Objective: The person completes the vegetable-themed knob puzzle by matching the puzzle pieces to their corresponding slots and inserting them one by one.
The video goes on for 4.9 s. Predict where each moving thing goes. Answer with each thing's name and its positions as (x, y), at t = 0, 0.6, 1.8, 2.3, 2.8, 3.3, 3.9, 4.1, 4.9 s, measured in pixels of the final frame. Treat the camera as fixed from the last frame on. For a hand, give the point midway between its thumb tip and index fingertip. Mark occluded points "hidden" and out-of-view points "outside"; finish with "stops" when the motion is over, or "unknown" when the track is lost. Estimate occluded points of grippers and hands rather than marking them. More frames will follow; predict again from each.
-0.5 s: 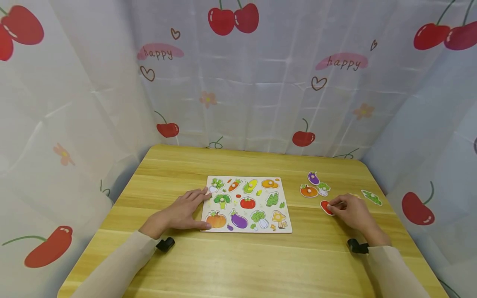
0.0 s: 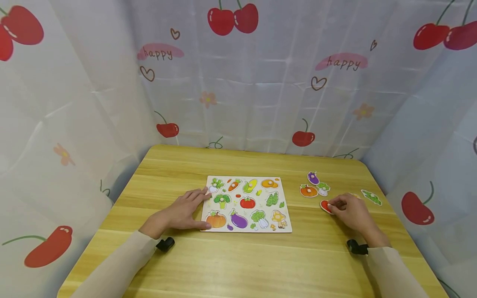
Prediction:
red tomato puzzle piece: (327, 207) (324, 204) (303, 201) (290, 202) (278, 201) (267, 201) (255, 201) (253, 201) (247, 202)
right hand: (330, 207) (327, 205) (306, 202) (292, 202) (281, 202) (270, 201) (258, 202) (255, 202) (250, 202)

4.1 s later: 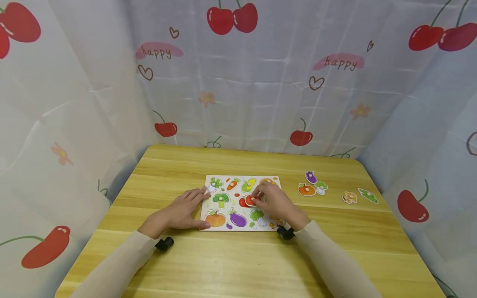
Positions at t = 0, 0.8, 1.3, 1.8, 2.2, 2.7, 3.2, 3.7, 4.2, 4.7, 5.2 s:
right hand: (254, 201) (249, 201) (248, 201) (247, 202) (246, 202) (246, 202) (246, 202) (245, 202) (244, 202) (246, 202) (253, 198)

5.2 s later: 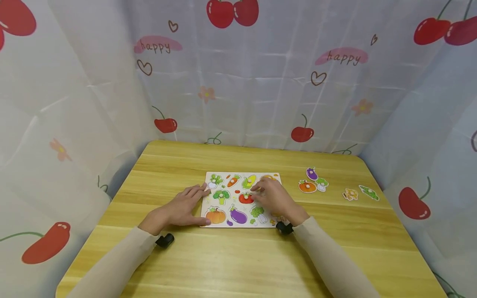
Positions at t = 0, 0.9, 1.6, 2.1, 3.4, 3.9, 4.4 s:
green pea pod puzzle piece: (369, 192) (369, 192) (369, 192) (369, 192) (362, 192) (357, 187) (338, 182)
right hand: (253, 195) (277, 186) (324, 181) (354, 184) (367, 189) (360, 183) (338, 180)

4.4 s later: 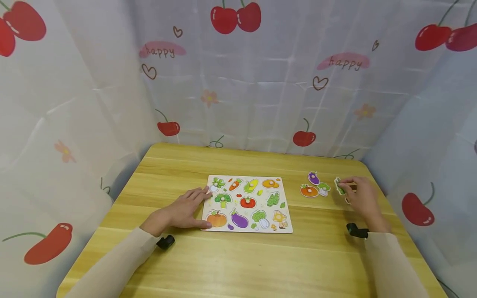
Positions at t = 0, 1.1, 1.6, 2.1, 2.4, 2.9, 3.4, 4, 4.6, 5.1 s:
green pea pod puzzle piece: (340, 186) (293, 192) (279, 197) (273, 199) stops
right hand: (341, 184) (295, 192) (283, 194) (276, 197) stops

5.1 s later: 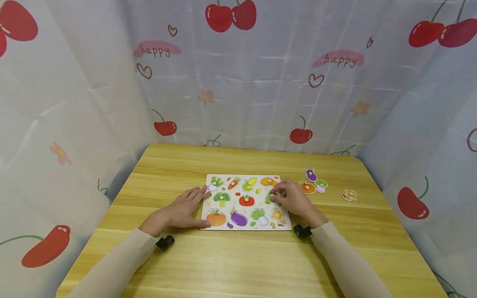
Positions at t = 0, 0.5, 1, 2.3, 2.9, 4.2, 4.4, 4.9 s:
orange pumpkin puzzle piece: (307, 188) (307, 188) (307, 188) (307, 188) (306, 187) (299, 184) (296, 184) (283, 187)
right hand: (273, 197) (277, 192) (285, 188) (304, 187) (308, 188) (303, 185) (299, 185) (287, 187)

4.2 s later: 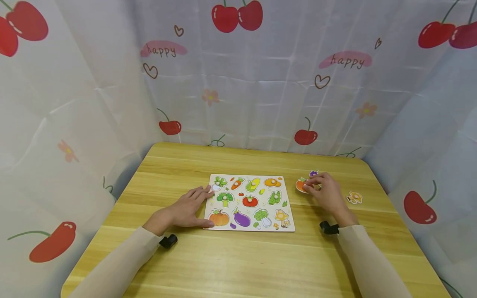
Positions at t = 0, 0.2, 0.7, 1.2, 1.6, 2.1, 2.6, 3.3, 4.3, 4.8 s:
orange pumpkin puzzle piece: (303, 185) (300, 185) (287, 188) (268, 193) (255, 198) (243, 201) (231, 206) (219, 216) stops
right hand: (307, 187) (303, 186) (291, 189) (272, 195) (258, 199) (245, 203) (234, 208) (222, 217) (218, 220) (218, 219)

